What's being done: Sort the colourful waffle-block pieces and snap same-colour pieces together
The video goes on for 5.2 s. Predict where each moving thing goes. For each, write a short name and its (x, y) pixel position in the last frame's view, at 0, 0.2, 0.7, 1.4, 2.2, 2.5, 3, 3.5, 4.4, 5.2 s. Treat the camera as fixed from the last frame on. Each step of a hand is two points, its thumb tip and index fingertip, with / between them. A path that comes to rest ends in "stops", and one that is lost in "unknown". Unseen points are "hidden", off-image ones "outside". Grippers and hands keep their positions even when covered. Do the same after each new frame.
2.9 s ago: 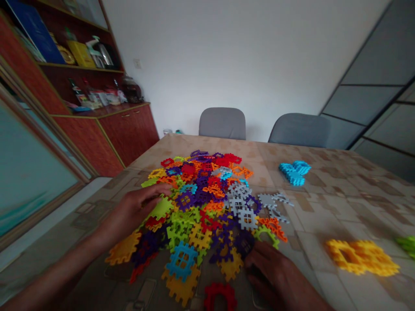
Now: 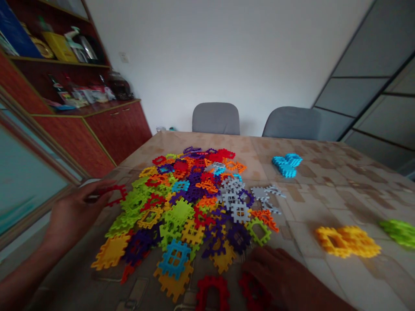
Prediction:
red frame waffle piece: (113, 195) (127, 198) (220, 288) (212, 295) (213, 291) (213, 293) (222, 298) hidden hidden hidden
red lattice waffle piece: (153, 202) (153, 202) (153, 202) (153, 202) (153, 202) (153, 202) (153, 202) (152, 203) (198, 222) (203, 223)
left hand: (113, 190)/(112, 185) (128, 198)/(127, 194) (213, 275)/(213, 287) outside/(220, 268) outside/(216, 252) (210, 308)/(222, 257) (222, 305)/(236, 274) (160, 203)/(158, 191) (197, 226)/(197, 217) unknown
right hand: (259, 295)/(243, 276) (266, 289)/(242, 266) (263, 290)/(244, 272) (267, 298)/(244, 273) outside/(243, 277) outside/(242, 274) (264, 303)/(238, 269) (259, 293)/(239, 267) (270, 302)/(244, 269) (238, 202)/(225, 202)

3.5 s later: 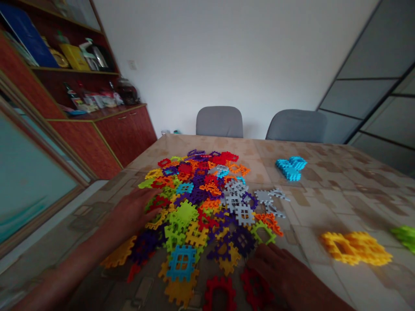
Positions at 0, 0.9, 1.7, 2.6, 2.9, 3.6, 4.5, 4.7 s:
red square waffle piece: (211, 180) (211, 180) (211, 180) (213, 178) (226, 213) (255, 287) (258, 282) (258, 283)
red lattice waffle piece: (158, 204) (202, 223) (206, 225) stops
left hand: (165, 204)/(163, 192) (201, 228)/(201, 219) unknown
right hand: (263, 298)/(243, 270) (274, 307)/(248, 272) (241, 204)/(229, 204) (214, 178)/(215, 177) (236, 210)/(233, 213) outside/(242, 275) outside/(248, 265) outside/(247, 269)

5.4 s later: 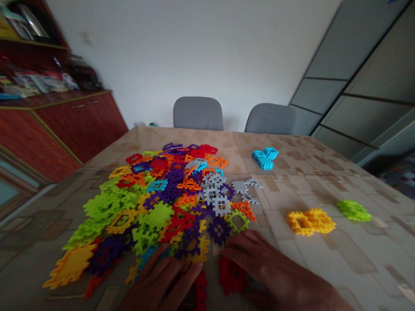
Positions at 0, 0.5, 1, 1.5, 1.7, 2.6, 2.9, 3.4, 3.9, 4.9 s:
red window waffle piece: (231, 276) (232, 273) (230, 273) (228, 282) (224, 277) (224, 281) stops
red square waffle piece: (231, 272) (235, 267) (246, 264) hidden hidden hidden hidden (254, 262) (250, 267) hidden
left hand: outside/(200, 268) outside/(199, 268) outside/(200, 267) (186, 288)/(200, 268) (185, 289)/(200, 269) outside/(175, 267) (95, 252)/(112, 235) (120, 270)/(133, 243) outside/(202, 272) (189, 305)/(207, 269)
right hand: (251, 296)/(216, 261) (234, 295)/(228, 247) (255, 287)/(238, 257) (236, 287)/(220, 286) (230, 298)/(213, 294) (215, 281)/(206, 262) (235, 266)/(225, 242) (268, 279)/(243, 238) (257, 282)/(238, 241) (225, 303)/(211, 249)

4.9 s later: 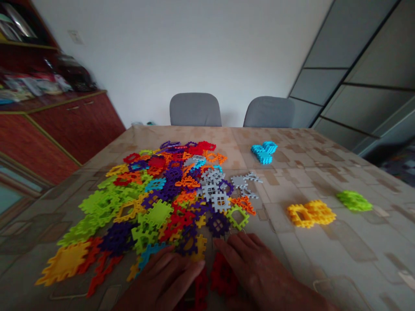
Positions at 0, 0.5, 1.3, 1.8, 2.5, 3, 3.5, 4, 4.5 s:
red arch waffle piece: (198, 290) (198, 290) (193, 271) (205, 203) (252, 179) (267, 177) (265, 163) (273, 149) (284, 150)
red window waffle piece: (224, 275) (232, 273) (240, 280) (241, 260) (293, 159) hidden hidden hidden hidden
left hand: (190, 300)/(207, 265) outside/(207, 265) (193, 291)/(204, 238) (201, 207)/(215, 178) (248, 185)/(256, 163) (268, 183)/(272, 162) (264, 168)/(270, 149) (271, 155)/(276, 135) (257, 167)/(275, 150)
right hand: (227, 296)/(212, 244) (241, 289)/(219, 243) (244, 279)/(228, 276) (245, 262)/(237, 253) (287, 161)/(287, 159) unknown

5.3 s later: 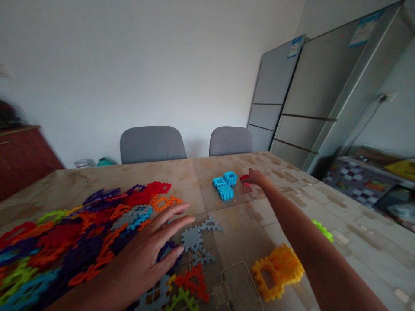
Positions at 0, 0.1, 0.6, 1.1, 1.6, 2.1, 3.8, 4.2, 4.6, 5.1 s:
left hand: (177, 242)/(195, 222) (176, 243)/(195, 224) (173, 249)/(190, 230) (170, 255)/(188, 236) (170, 257)/(189, 240) (169, 264)/(187, 245) (167, 278)/(182, 257) (166, 278)/(182, 257) (168, 280)/(183, 257) (166, 282)/(180, 258)
right hand: (244, 179)/(247, 175) (245, 178)/(248, 174) (244, 177)/(246, 173) (244, 179)/(246, 176) (243, 180)/(246, 176) (256, 176)/(257, 173) (242, 179)/(242, 175) (242, 182)/(241, 178) (241, 177)/(242, 172) unknown

